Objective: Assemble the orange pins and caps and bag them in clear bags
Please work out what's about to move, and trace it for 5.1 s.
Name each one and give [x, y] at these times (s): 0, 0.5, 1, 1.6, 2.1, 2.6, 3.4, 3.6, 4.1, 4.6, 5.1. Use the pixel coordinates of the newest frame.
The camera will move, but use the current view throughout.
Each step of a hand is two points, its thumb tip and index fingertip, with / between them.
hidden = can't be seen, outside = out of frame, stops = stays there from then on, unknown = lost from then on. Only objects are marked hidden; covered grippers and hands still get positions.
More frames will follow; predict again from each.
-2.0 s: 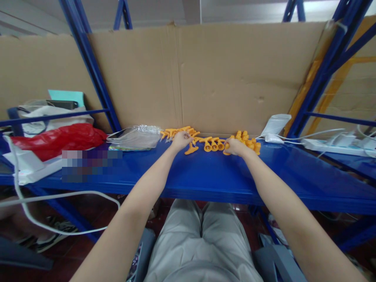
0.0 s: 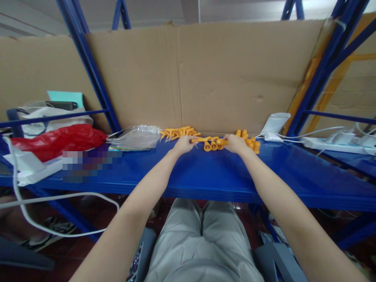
orange cap: [223, 142] [224, 141] [220, 139] [215, 140] [215, 139] [214, 138] [213, 139] [213, 138] stops
right hand: [225, 144]/[221, 140] [224, 144]/[221, 139] [221, 142]/[214, 137] [217, 144]/[211, 138] [217, 143]/[214, 136] [214, 136]/[215, 140] [213, 135]/[215, 140] [212, 139]/[215, 138] [215, 129]/[216, 143] [212, 136]/[214, 141] [211, 137]/[213, 135]

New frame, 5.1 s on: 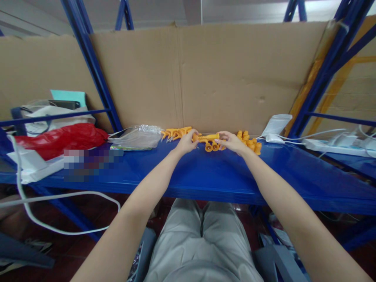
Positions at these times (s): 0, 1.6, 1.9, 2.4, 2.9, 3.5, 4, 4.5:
orange cap: [213, 137] [203, 146] stops
orange T-handled pin: hidden hidden hidden hidden hidden [186, 128] [188, 125] [190, 139]
left hand: [198, 142]/[198, 136] [198, 137]/[202, 138] [198, 139]/[207, 133] [189, 142]/[197, 137] [191, 141]/[193, 139] [188, 131]/[187, 130] [193, 128]/[192, 125] [195, 140]/[192, 141]
right hand: [212, 138]/[214, 136] [230, 134]/[226, 134] [232, 135]/[229, 134] [229, 145]/[225, 141] [229, 143]/[227, 142] [227, 147]/[227, 144] [226, 148]/[227, 145] [224, 144]/[221, 139]

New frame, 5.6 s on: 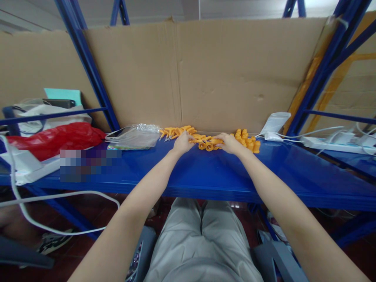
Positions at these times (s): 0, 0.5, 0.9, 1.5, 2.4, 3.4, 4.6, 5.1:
right hand: [216, 144]/[211, 139] [216, 144]/[209, 139] [219, 142]/[211, 137] [217, 140]/[208, 134] [214, 137]/[213, 137] [212, 142]/[215, 137] [213, 133]/[212, 138] [212, 136]/[214, 138]

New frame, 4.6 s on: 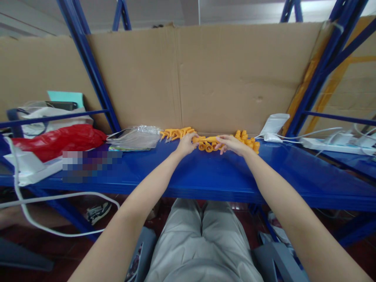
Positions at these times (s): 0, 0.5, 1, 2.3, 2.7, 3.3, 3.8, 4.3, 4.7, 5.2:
assembled orange pin and cap: [221, 146] [221, 146] [221, 146] [221, 146] [221, 146] [217, 144] [213, 142] [214, 141] stops
left hand: [197, 143]/[199, 138] [197, 142]/[199, 138] [197, 143]/[200, 138] [196, 141]/[198, 137] [196, 139]/[196, 129] [198, 151]/[203, 143] [202, 150]/[204, 145] [208, 148]/[205, 145] [206, 148]/[203, 140] [203, 144]/[203, 140]
right hand: [213, 135]/[212, 140] [212, 137]/[214, 139] [212, 136]/[213, 138] [210, 134]/[211, 142] [210, 138]/[213, 134] [210, 139]/[216, 139] [209, 146]/[210, 137] [210, 145]/[212, 138] [212, 145]/[214, 135] [213, 145]/[215, 135]

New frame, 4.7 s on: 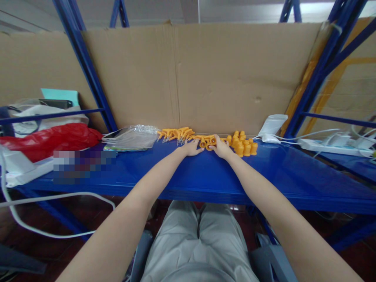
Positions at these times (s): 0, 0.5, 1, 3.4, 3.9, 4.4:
clear bag with printed header: hidden hidden hidden [130, 118] [173, 126] [181, 145]
left hand: [204, 148]/[201, 141] [200, 145]/[201, 141] [202, 142]/[203, 144] [141, 118]/[141, 118] [175, 133]/[181, 133] [170, 154]/[174, 152]

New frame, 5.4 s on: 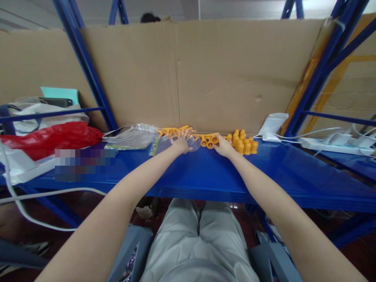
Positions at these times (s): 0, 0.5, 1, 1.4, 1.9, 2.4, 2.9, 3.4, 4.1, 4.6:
assembled orange pin and cap: [214, 139] [215, 140] [215, 140] [214, 140] [214, 139] [217, 132] [206, 138] [205, 140] [200, 146] [194, 150]
clear bag with printed header: [175, 144] [174, 144] [173, 144] [173, 144] [172, 144] [175, 143] [175, 140] [179, 139] [179, 144] [184, 146]
right hand: [214, 144]/[213, 135] [213, 144]/[213, 135] [213, 143]/[213, 135] [210, 140]/[214, 137] [210, 139]/[214, 139] [217, 134]/[218, 130] [212, 137]/[208, 132] [206, 141]/[205, 137] [200, 149]/[200, 147] [198, 153]/[198, 149]

